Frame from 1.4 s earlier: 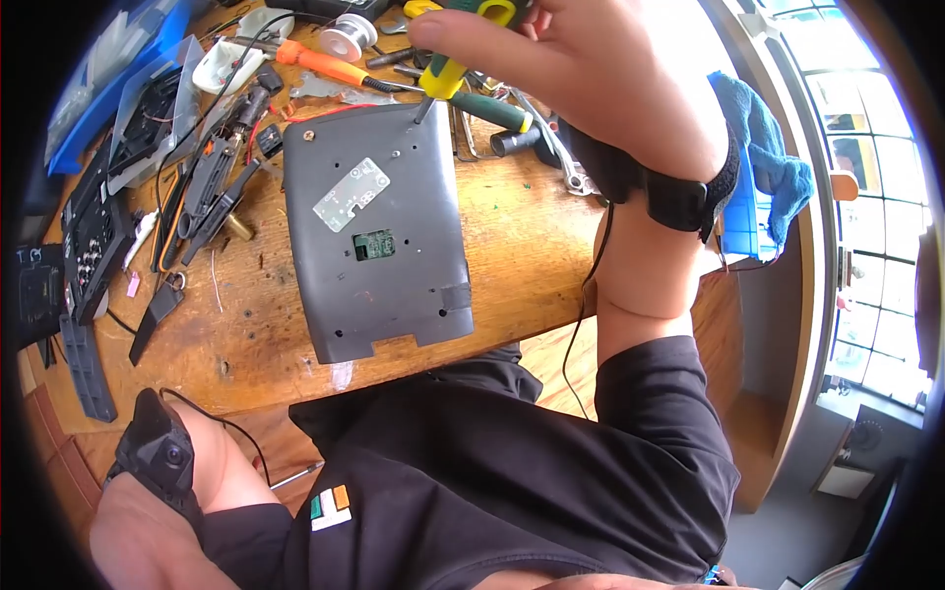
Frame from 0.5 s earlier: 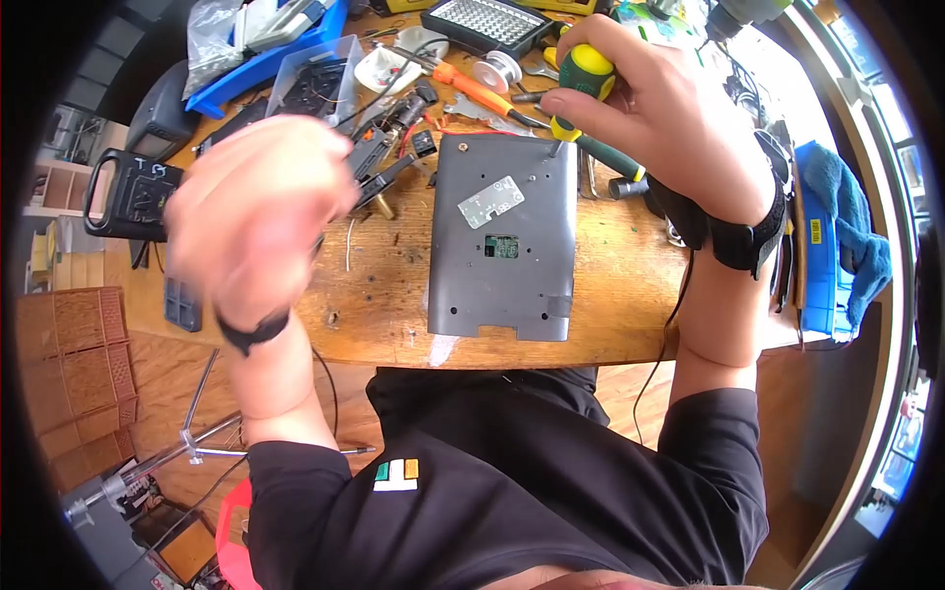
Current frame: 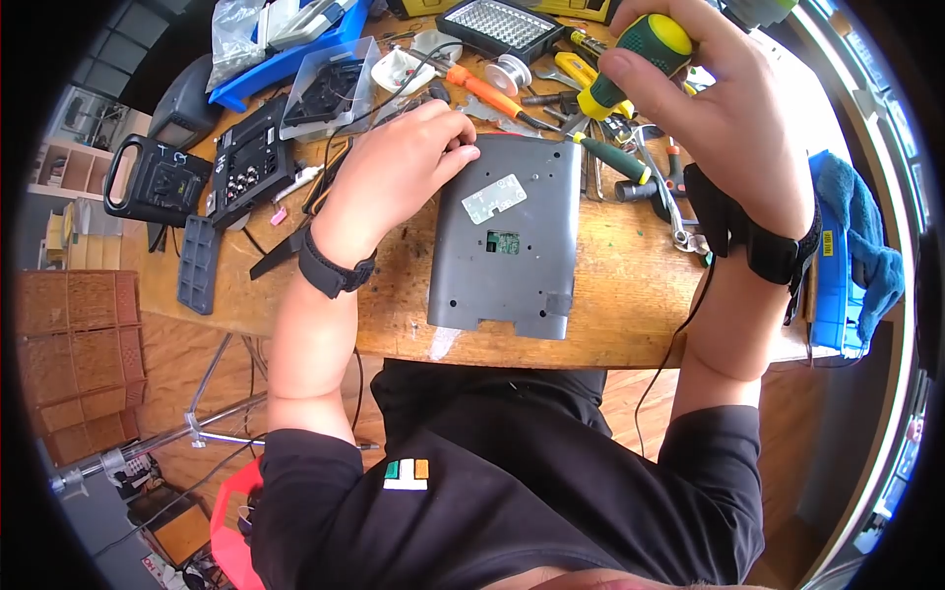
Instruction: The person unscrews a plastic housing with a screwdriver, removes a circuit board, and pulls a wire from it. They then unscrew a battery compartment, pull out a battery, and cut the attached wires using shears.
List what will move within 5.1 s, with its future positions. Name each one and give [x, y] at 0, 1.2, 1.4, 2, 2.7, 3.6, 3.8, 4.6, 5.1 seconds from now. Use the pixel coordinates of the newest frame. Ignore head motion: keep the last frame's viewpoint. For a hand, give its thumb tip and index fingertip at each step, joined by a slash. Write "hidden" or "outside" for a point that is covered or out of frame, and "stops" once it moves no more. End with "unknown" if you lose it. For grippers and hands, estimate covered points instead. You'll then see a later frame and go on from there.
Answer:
green and yellow screwdriver: [616, 81] [601, 347] [620, 324] [603, 307] [657, 172] [662, 170] [704, 159] [854, 380] [881, 374]
right hand: [605, 62]/[632, 37] [603, 382]/[629, 325] [603, 373]/[634, 319] [582, 428]/[603, 375] [684, 198]/[701, 79] [699, 182]/[715, 73] [762, 211]/[767, 98] [796, 541]/[818, 497] [801, 579]/[824, 506]

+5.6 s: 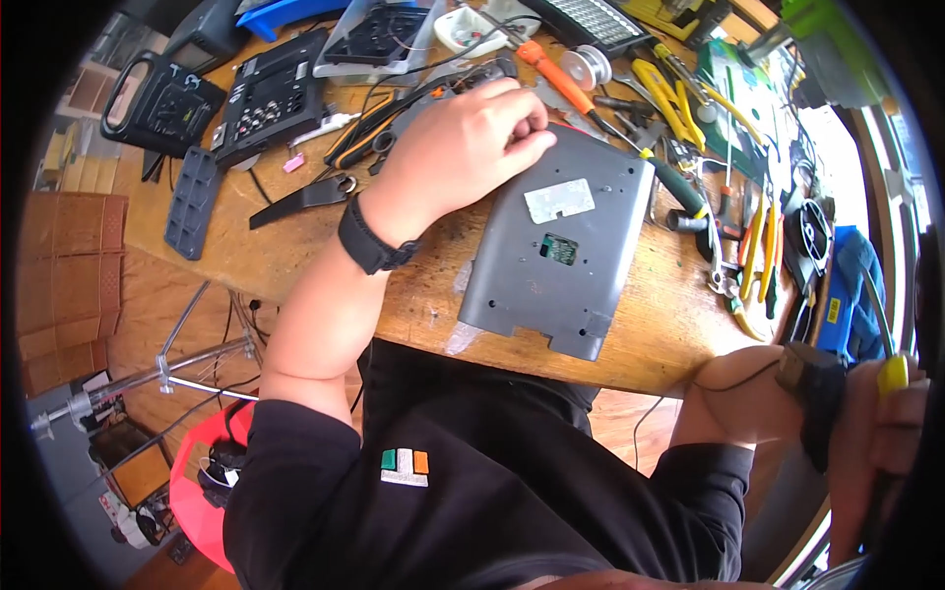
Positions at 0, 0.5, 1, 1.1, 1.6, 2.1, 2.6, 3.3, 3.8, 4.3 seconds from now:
green and yellow screwdriver: [893, 391] [898, 337] [897, 323] [893, 315] [834, 221] [645, 100] [628, 98] [624, 99] [626, 97] [612, 110]
left hand: [542, 138]/[530, 128] [544, 138]/[538, 129] [549, 136]/[537, 128] [549, 137]/[538, 128] [530, 127]/[526, 122] [521, 128]/[519, 118] [522, 127]/[520, 116] unknown

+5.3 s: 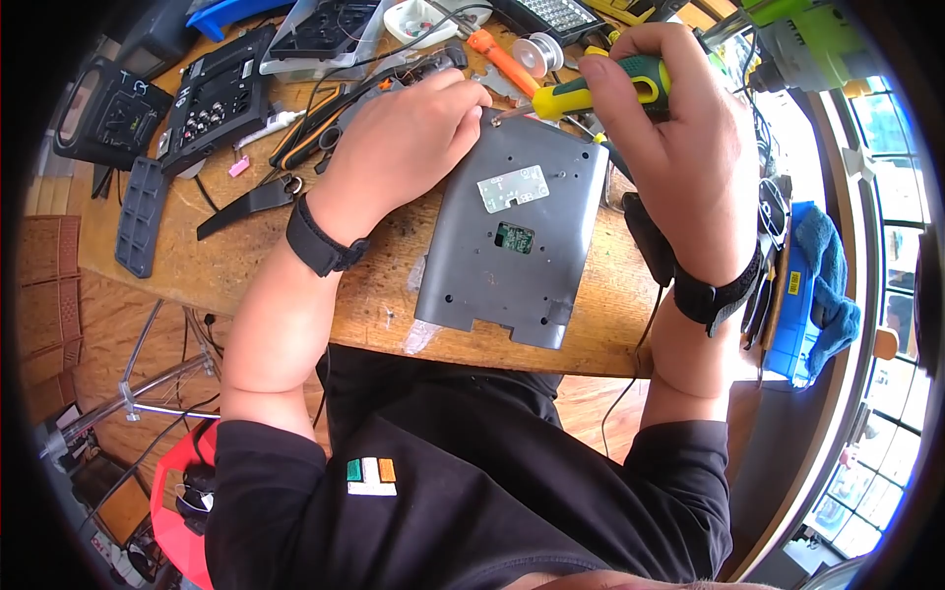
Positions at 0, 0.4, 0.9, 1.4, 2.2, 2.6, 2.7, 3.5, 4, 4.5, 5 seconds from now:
green and yellow screwdriver: [574, 96] [574, 100] [588, 96] [580, 75] [577, 67] [581, 70] [581, 71] [586, 76] [574, 78] stops
right hand: [583, 69]/[613, 55] [584, 73]/[610, 60] [610, 79]/[630, 55] [622, 76]/[630, 20] [604, 45]/outside [629, 58]/[626, 8] [631, 62]/[625, 17] [642, 77]/[631, 35] [620, 74]/[615, 35] [587, 52]/[612, 13] [603, 54]/[613, 0]

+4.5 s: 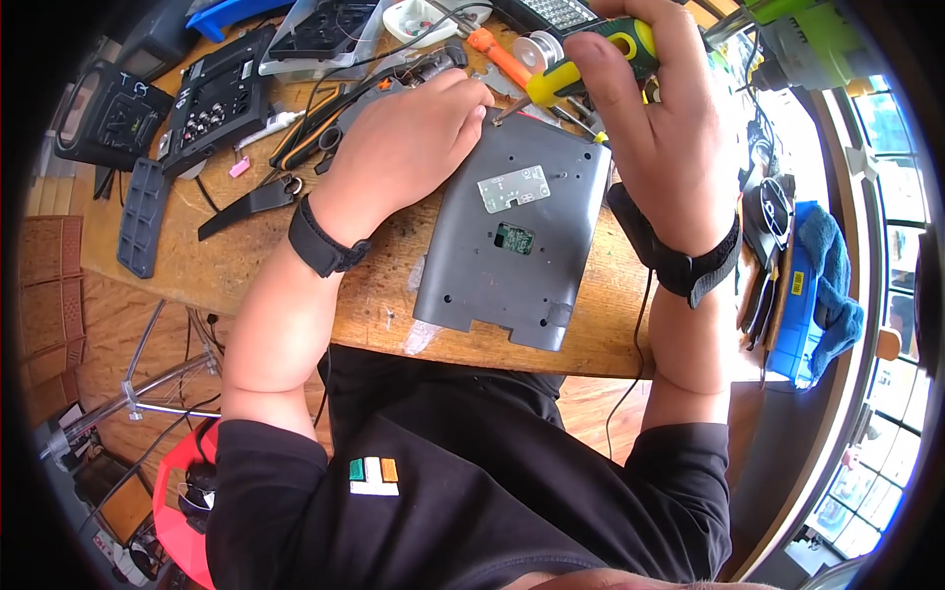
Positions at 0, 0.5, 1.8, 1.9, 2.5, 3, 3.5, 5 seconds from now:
right hand: [585, 49]/[610, 9] [602, 51]/outside [612, 46]/[622, 23] [611, 47]/[623, 22] [612, 52]/[624, 25] [588, 66]/[602, 24] [611, 60]/[627, 25] [581, 76]/[596, 44]

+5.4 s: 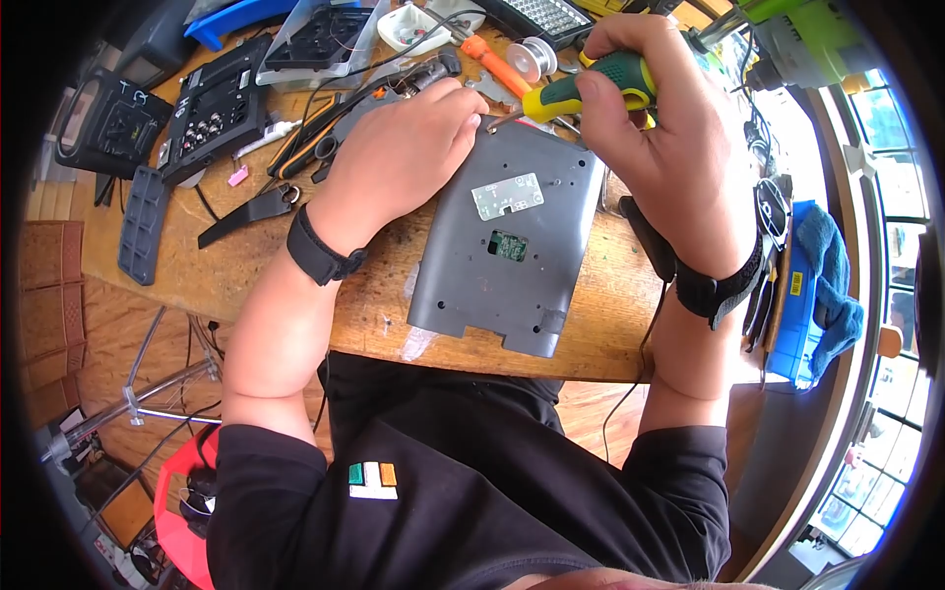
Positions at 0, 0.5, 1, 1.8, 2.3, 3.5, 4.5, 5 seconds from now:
green and yellow screwdriver: [563, 96] [570, 94] [649, 72] [614, 78] [642, 69] [641, 66] [593, 60] hidden
right hand: [595, 80]/[609, 48] [581, 88]/[602, 51] [665, 47]/[686, 48] [612, 56]/[629, 43] [650, 45]/[671, 45] [648, 40]/[665, 42] [585, 89]/[581, 81] [590, 90]/[589, 89]

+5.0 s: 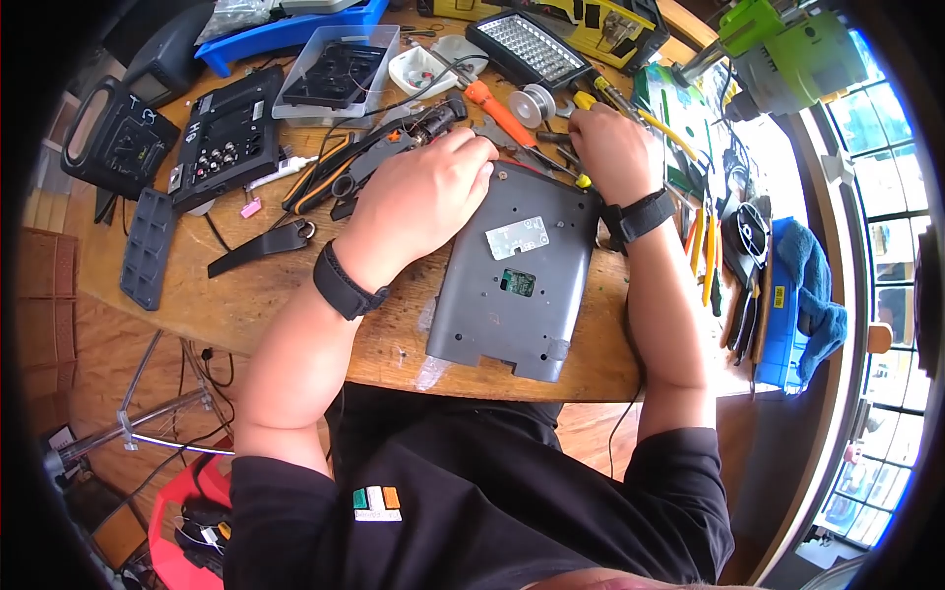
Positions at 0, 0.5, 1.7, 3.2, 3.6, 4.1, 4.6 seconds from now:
green and yellow screwdriver: hidden hidden [622, 110] [742, 131] [723, 135] [715, 133] [731, 131]
left hand: [484, 170]/[480, 162] [483, 169]/[480, 161] [493, 162]/[495, 142] [583, 41]/[568, 39] [601, 74]/[601, 53] [601, 86]/[609, 67] [591, 80]/[601, 65]
right hand: [584, 134]/[584, 133] [586, 128]/[587, 127] [609, 100]/[615, 97] [701, 95]/[701, 89] [675, 99]/[678, 83] [664, 95]/[671, 83] [679, 92]/[689, 79]

